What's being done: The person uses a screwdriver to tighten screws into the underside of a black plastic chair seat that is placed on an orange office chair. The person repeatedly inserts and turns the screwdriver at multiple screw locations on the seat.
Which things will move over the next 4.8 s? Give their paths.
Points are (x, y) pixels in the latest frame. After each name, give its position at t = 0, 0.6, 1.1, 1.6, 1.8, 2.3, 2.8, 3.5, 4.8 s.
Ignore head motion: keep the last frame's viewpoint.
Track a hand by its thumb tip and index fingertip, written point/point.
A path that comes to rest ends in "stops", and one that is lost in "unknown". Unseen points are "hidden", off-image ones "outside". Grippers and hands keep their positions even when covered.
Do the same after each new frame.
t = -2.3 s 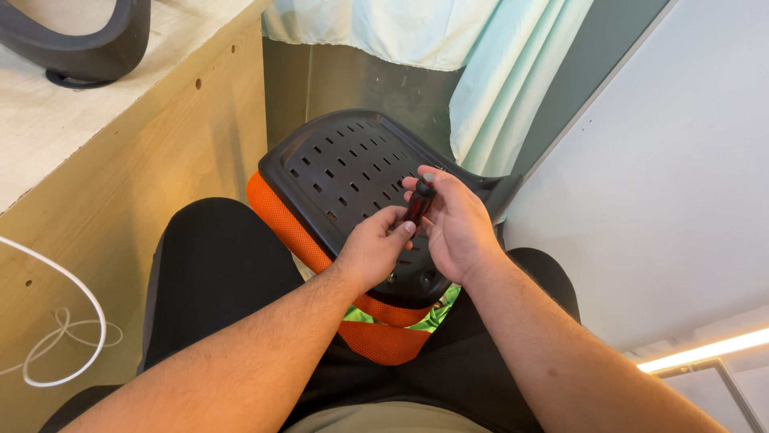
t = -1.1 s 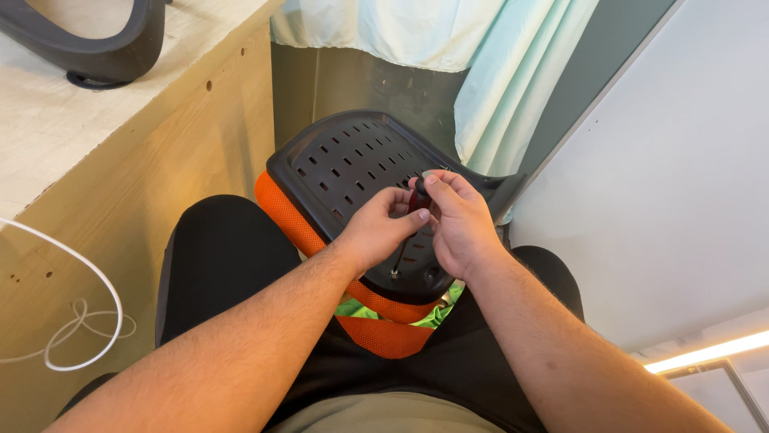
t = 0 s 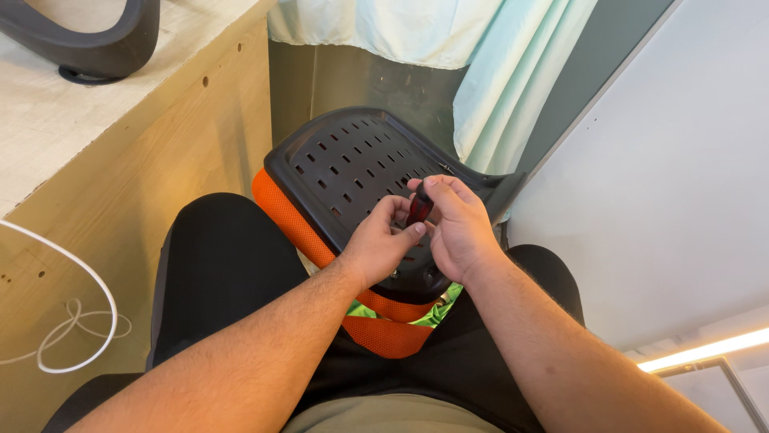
right hand: (436, 178)/(429, 181) (435, 179)/(429, 181) (432, 180)/(428, 183) (439, 181)/(424, 182) (441, 183)/(421, 178) (444, 184)/(424, 176) (439, 183)/(428, 178) (429, 183)/(422, 178) (426, 204)/(419, 186)

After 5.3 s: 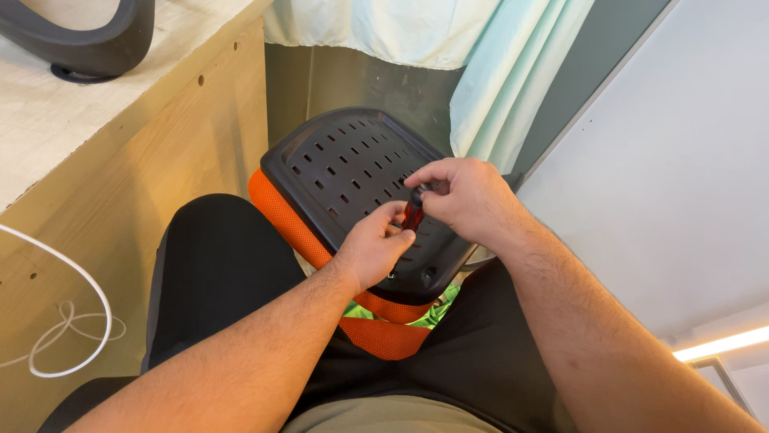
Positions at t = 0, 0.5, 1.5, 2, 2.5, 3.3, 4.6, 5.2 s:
screwdriver with dark red and black handle: (412, 216) (412, 214) (410, 215) (369, 221) (377, 226) (378, 220) (378, 225) (383, 229)
left hand: (414, 231)/(418, 213) (416, 229)/(420, 210) (418, 237)/(415, 221) (391, 237)/(385, 222) (399, 231)/(394, 211) (395, 224)/(390, 203) (396, 228)/(390, 209) (402, 236)/(394, 215)
right hand: (423, 198)/(414, 187) (429, 188)/(416, 178) (420, 192)/(416, 185) (406, 223)/(402, 220) (415, 217)/(425, 201) (430, 196)/(442, 179) (461, 206)/(461, 207) (434, 210)/(434, 216)

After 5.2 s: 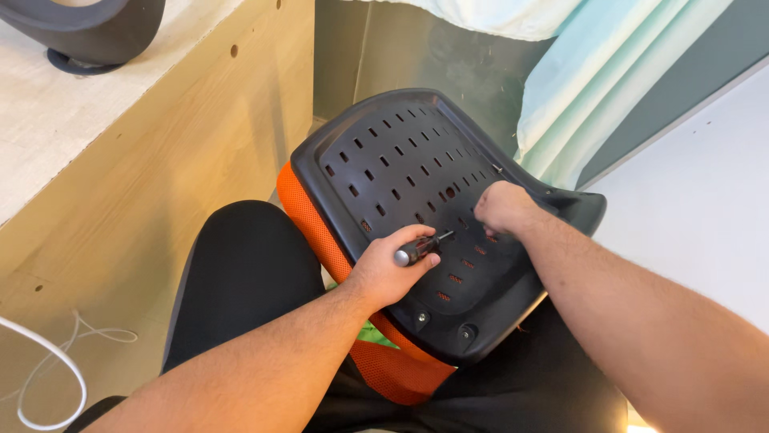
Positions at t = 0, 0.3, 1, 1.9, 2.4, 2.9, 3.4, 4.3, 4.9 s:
screwdriver with dark red and black handle: (419, 249) (422, 265) (443, 253) (451, 256) (494, 262) (490, 264) (491, 258) (518, 241) (498, 246)
left hand: (440, 262)/(433, 233) (440, 275)/(428, 251) (434, 271)/(431, 250) (434, 244)/(429, 238) (457, 279)/(457, 271) (451, 295)/(453, 287) (451, 296)/(457, 293) (459, 291)/(449, 283) (453, 293)/(447, 289)
right hand: (480, 214)/(480, 220) (455, 237)/(445, 233) (429, 270)/(427, 236) (437, 265)/(436, 229) (481, 262)/(486, 240) (479, 261)/(482, 248) (478, 255)/(481, 244) (523, 226)/(545, 182) (492, 230)/(505, 181)

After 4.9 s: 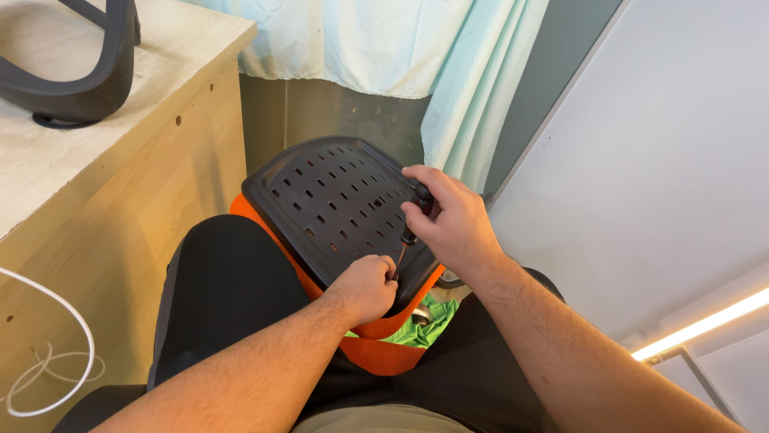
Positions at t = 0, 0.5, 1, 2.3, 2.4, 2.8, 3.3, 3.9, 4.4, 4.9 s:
left hand: (395, 284)/(390, 284) (398, 285)/(393, 283) (393, 282)/(385, 287) (414, 259)/(403, 246) (411, 254)/(409, 251) (413, 250)/(409, 238) (405, 241)/(413, 232) stops
right hand: (407, 210)/(409, 172) (406, 197)/(404, 173) (414, 198)/(409, 161) (407, 187)/(400, 166) (417, 181)/(399, 168) (428, 178)/(413, 174) (425, 189)/(408, 178) (433, 185)/(409, 185) (439, 183)/(406, 187) (431, 190)/(410, 190)

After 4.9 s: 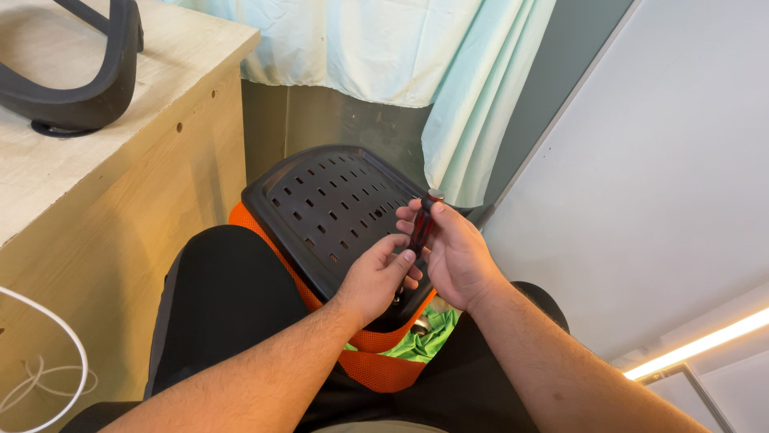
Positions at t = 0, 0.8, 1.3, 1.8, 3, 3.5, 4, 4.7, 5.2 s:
right hand: (439, 205)/(416, 204) (433, 209)/(420, 206) (435, 208)/(423, 206) (426, 206)/(422, 197) (426, 217)/(420, 196) (426, 212)/(421, 205) (430, 213)/(415, 206) (428, 222)/(422, 203) (427, 219)/(426, 209)

